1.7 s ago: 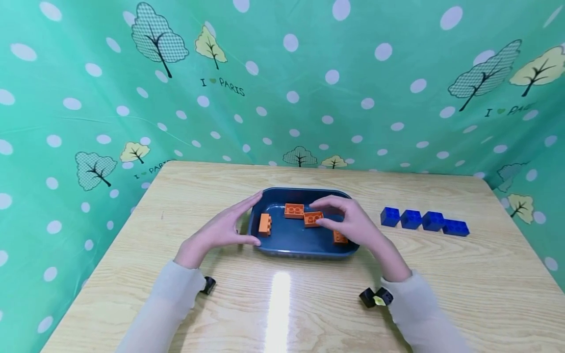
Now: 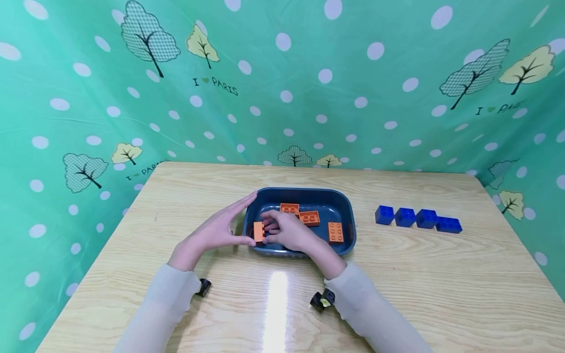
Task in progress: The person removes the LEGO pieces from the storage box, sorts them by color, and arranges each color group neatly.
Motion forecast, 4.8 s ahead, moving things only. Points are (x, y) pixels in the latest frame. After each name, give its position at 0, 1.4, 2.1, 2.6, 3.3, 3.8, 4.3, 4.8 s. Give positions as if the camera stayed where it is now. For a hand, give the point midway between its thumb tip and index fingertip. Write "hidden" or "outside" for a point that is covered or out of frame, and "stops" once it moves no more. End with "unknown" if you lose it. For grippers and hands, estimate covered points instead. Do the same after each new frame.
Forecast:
orange LEGO brick: (259, 231) (266, 238) (272, 231) (289, 219) (340, 213) (370, 221) (381, 230) (388, 236)
right hand: (257, 229) (262, 235) (270, 225) (291, 213) (345, 207) (375, 216) (387, 226) (393, 231)

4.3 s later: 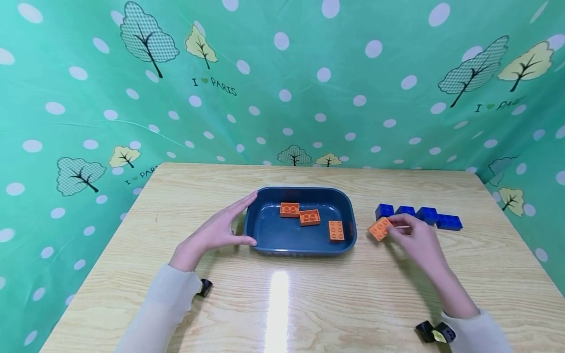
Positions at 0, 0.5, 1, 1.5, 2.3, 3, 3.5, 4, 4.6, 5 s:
right hand: (387, 224) (393, 229) (397, 237) (393, 235) (394, 225) (365, 209) (339, 203) (310, 200) (289, 200) (285, 205)

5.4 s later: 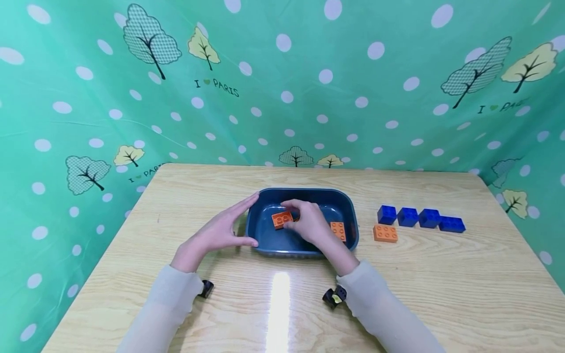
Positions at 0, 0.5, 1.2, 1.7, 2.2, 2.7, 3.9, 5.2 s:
orange LEGO brick: (282, 220) (283, 219) (280, 218) (271, 234) (270, 237) (268, 236) (278, 229) (371, 215)
right hand: (280, 214) (281, 217) (273, 216) (263, 226) (267, 231) (267, 233) (280, 227) (377, 215)

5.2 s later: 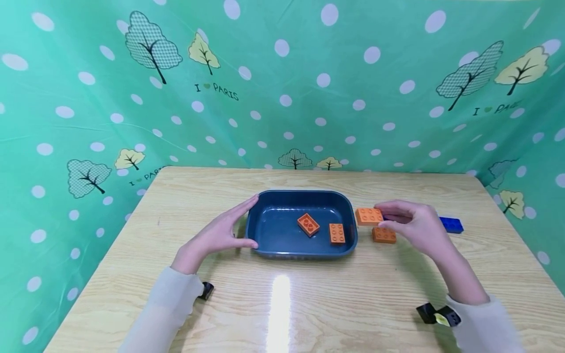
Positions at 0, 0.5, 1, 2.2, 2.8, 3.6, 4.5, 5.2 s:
orange LEGO brick: (369, 216) (391, 219) (405, 224) (413, 235) stops
right hand: (375, 216) (399, 221) (414, 225) (421, 236) (420, 237) (421, 237) (422, 225) (390, 216)

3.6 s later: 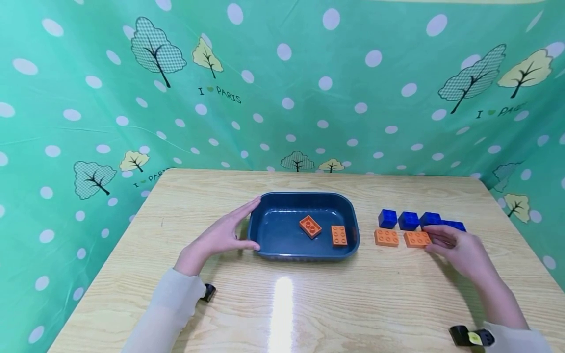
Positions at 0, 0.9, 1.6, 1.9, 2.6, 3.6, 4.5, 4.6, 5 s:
orange LEGO brick: (310, 227) (310, 227) (310, 227) (310, 227) (310, 227) (309, 227) (300, 217) (302, 214) (325, 201)
right hand: (424, 240) (425, 228) (392, 219) (373, 216) (322, 214) (298, 217) (296, 209) (298, 207) (324, 194)

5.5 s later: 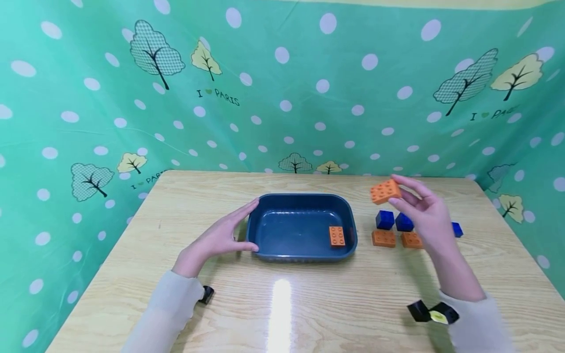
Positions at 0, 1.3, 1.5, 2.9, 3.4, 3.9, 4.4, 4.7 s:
orange LEGO brick: (385, 191) (437, 235) (444, 240) stops

